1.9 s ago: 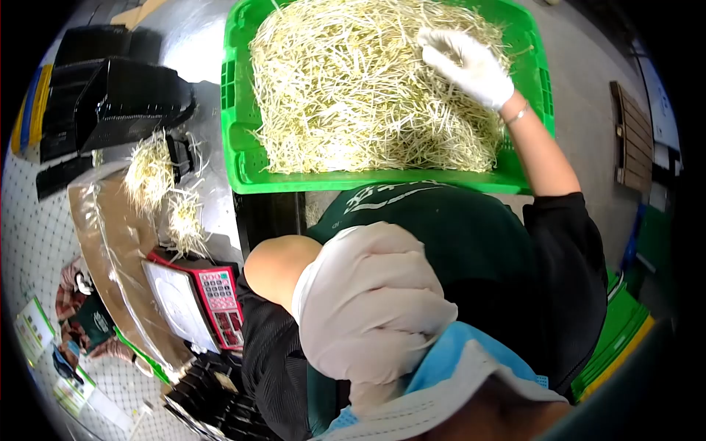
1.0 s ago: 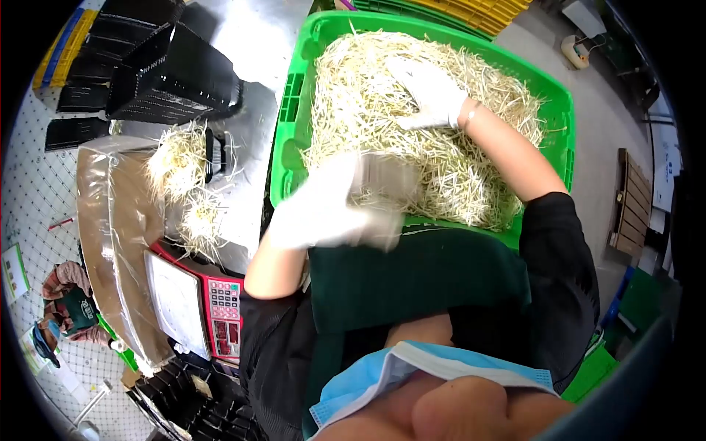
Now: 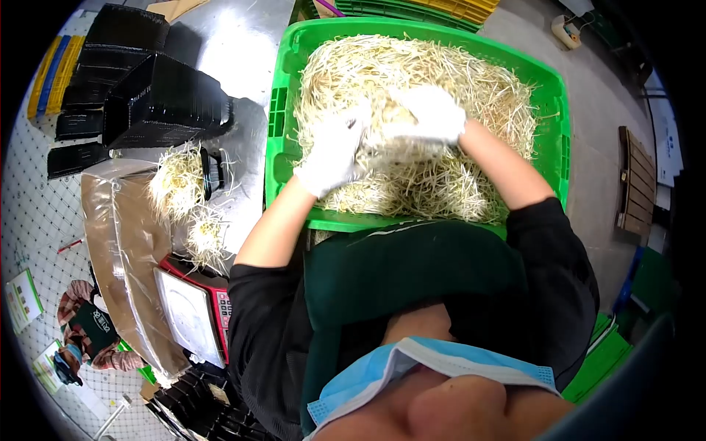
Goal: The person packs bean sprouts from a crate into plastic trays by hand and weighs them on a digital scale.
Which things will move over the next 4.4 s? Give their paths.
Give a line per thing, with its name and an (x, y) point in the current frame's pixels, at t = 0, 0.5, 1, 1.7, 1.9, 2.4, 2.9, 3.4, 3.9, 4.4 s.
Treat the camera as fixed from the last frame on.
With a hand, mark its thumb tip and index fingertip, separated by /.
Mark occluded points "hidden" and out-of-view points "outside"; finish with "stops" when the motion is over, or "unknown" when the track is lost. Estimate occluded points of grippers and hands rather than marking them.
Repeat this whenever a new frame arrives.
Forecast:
bunch of bean sprouts: hidden hidden hidden hidden hidden (405, 130) (409, 108) (417, 148) (406, 128) (466, 92)
left hand: (369, 156)/(366, 99) (361, 165)/(364, 106) (357, 161)/(369, 116) (366, 202)/(379, 165) (395, 140)/(372, 73) (376, 161)/(375, 102) (374, 176)/(407, 150) (418, 173)/(400, 107) (390, 139)/(374, 96) (347, 153)/(365, 119)
right hand: (388, 130)/(390, 95) (433, 187)/(407, 119) (432, 157)/(410, 105) (457, 190)/(453, 147) (411, 113)/(416, 73) (442, 151)/(427, 96) (416, 137)/(419, 92) (404, 116)/(413, 100) (422, 120)/(411, 92) (470, 120)/(470, 76)

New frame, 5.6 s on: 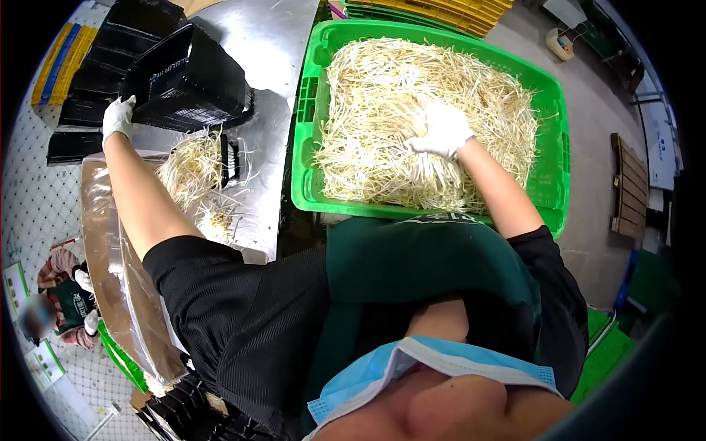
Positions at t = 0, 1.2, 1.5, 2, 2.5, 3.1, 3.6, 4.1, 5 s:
black plastic tray: (158, 66) (310, 147) (268, 202) (185, 322) (184, 332) (186, 320) (179, 322) stops
bunch of bean sprouts: (406, 119) (403, 109) (255, 153) (179, 313) (179, 316) (188, 310) (177, 316) (183, 327) (180, 321)
small tuft of bean sprouts: hidden hidden hidden hidden hidden (168, 291) (123, 192) hidden hidden
left hand: (134, 94)/(132, 97) (299, 176)/(258, 141) (271, 232)/(220, 217) (184, 350)/(178, 340) (179, 334)/(167, 326) (183, 324)/(170, 320) (185, 329)/(166, 321) (181, 374)/(171, 369) (196, 317)/(170, 316)
right hand: (413, 146)/(423, 104) (435, 134)/(403, 83) (233, 201)/(229, 193) (188, 347)/(175, 335) (175, 310)/(163, 317) (167, 296)/(168, 284) (131, 205)/(127, 197) (154, 52)/(150, 41) (132, 306)/(124, 301)

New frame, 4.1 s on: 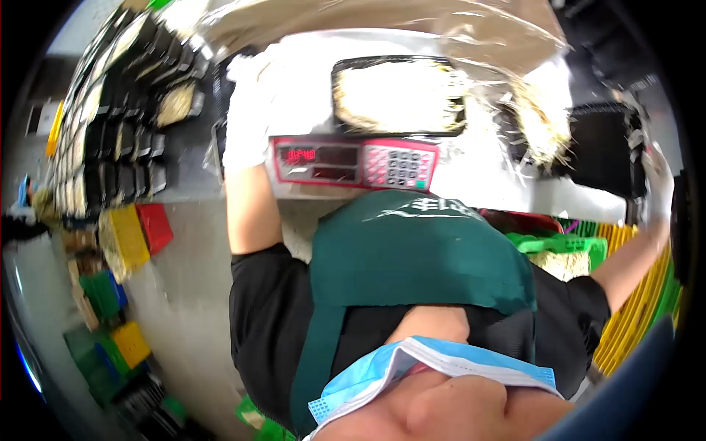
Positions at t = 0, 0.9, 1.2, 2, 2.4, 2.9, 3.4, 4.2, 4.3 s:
clear plastic lid: hidden hidden hidden (429, 59) (378, 104) (394, 87) (399, 89) (387, 101) (385, 99)
left hand: (285, 76)/(286, 53) (417, 124)/(401, 68) (418, 135)/(392, 57) (193, 80)/(247, 54) (359, 136)/(368, 124) (343, 62)/(336, 43) (336, 67)/(330, 47) (349, 147)/(357, 151) (348, 144)/(354, 148)
right hand: (647, 156)/(650, 144) (436, 13)/outside outside (475, 39)/(462, 25) (471, 95)/(458, 61) (446, 64)/(446, 57) (445, 72)/(455, 74) (451, 138)/(442, 140) (450, 132)/(440, 126)

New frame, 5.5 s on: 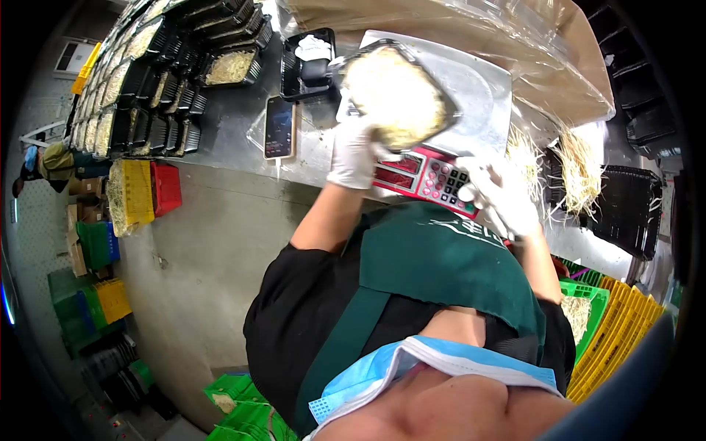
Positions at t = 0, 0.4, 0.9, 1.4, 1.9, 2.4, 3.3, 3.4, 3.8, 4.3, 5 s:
black plastic tray: (395, 94) (229, 57) (344, 116) hidden hidden hidden hidden hidden hidden hidden hidden
clear plastic lid: (395, 94) (224, 54) (343, 112) hidden hidden hidden hidden hidden hidden hidden hidden
bunch of bean sprouts: (393, 94) (224, 55) (343, 112) hidden hidden hidden hidden hidden hidden hidden hidden
left hand: (379, 121)/(387, 112) (215, 66)/(225, 73) (474, 156)/(476, 161) (525, 355)/(562, 348) (516, 351)/(545, 342) (568, 322)/(576, 327) (527, 329)/(560, 333) (522, 331)/(550, 330) (523, 317)/(538, 318) (511, 356)/(528, 362) (536, 345)/(558, 348)
right hand: (471, 170)/(463, 167) (523, 225)/(520, 223) (553, 366)/(561, 361) (537, 349)/(555, 348) (526, 361)/(547, 358) (529, 357)/(552, 351) (515, 350)/(543, 344) (507, 351)/(537, 340) (510, 362)/(538, 351) (489, 386)/(517, 379) (519, 379)/(543, 374)

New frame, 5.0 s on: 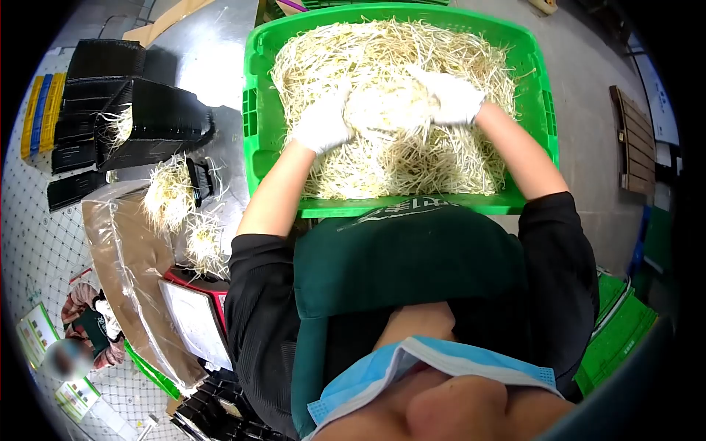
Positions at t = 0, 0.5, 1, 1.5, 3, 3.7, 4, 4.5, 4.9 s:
bunch of bean sprouts: (386, 110) (384, 106) (401, 113) (460, 84) (439, 102) (380, 117) (365, 110) (384, 108) (378, 95)
left hand: (354, 129)/(348, 79) (354, 136)/(343, 86) (357, 142)/(347, 91) (314, 149)/(329, 110) (339, 122)/(336, 79) (354, 150)/(352, 87) (356, 130)/(337, 84) (107, 136)/(100, 136) (80, 154)/(76, 163)
right hand: (430, 111)/(407, 70) (420, 114)/(416, 70) (454, 125)/(453, 67) (476, 99)/(464, 67) (459, 102)/(453, 67) (394, 68)/(411, 44) (366, 141)/(382, 69) (386, 129)/(395, 76) (383, 119)/(384, 58)

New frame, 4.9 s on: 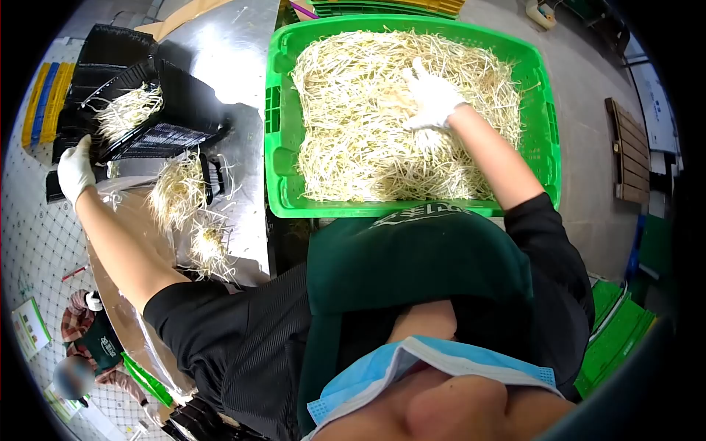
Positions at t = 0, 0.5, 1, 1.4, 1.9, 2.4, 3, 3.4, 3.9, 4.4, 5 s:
black plastic tray: (125, 110) (153, 140) (311, 133) (187, 308) (189, 321) (188, 331) (192, 326) (192, 324) (187, 331) (190, 339) (191, 342)
small tuft of bean sprouts: (128, 111) (165, 143) hidden hidden hidden hidden hidden hidden hidden hidden hidden
bunch of bean sprouts: (399, 101) (434, 90) (319, 98) (174, 299) (177, 311) (180, 316) (185, 315) (190, 312) (185, 326) (191, 339) (189, 338)
left hand: (87, 138)/(81, 148) (106, 191)/(106, 185) (305, 160)/(282, 141) (192, 342)/(179, 337) (190, 337)/(169, 340) (183, 345)/(170, 340) (189, 343)/(174, 344) (187, 334)/(180, 327) (181, 346)/(171, 343) (194, 383)/(185, 379) (189, 340)/(179, 332)
right hand: (404, 125)/(406, 67) (432, 112)/(432, 74) (294, 141)/(298, 131) (193, 343)/(179, 336) (197, 347)/(180, 343) (186, 328)/(167, 328) (195, 324)/(171, 327) (181, 311)/(171, 304) (96, 181)/(94, 172) (119, 248)/(112, 237) (168, 302)/(165, 309)

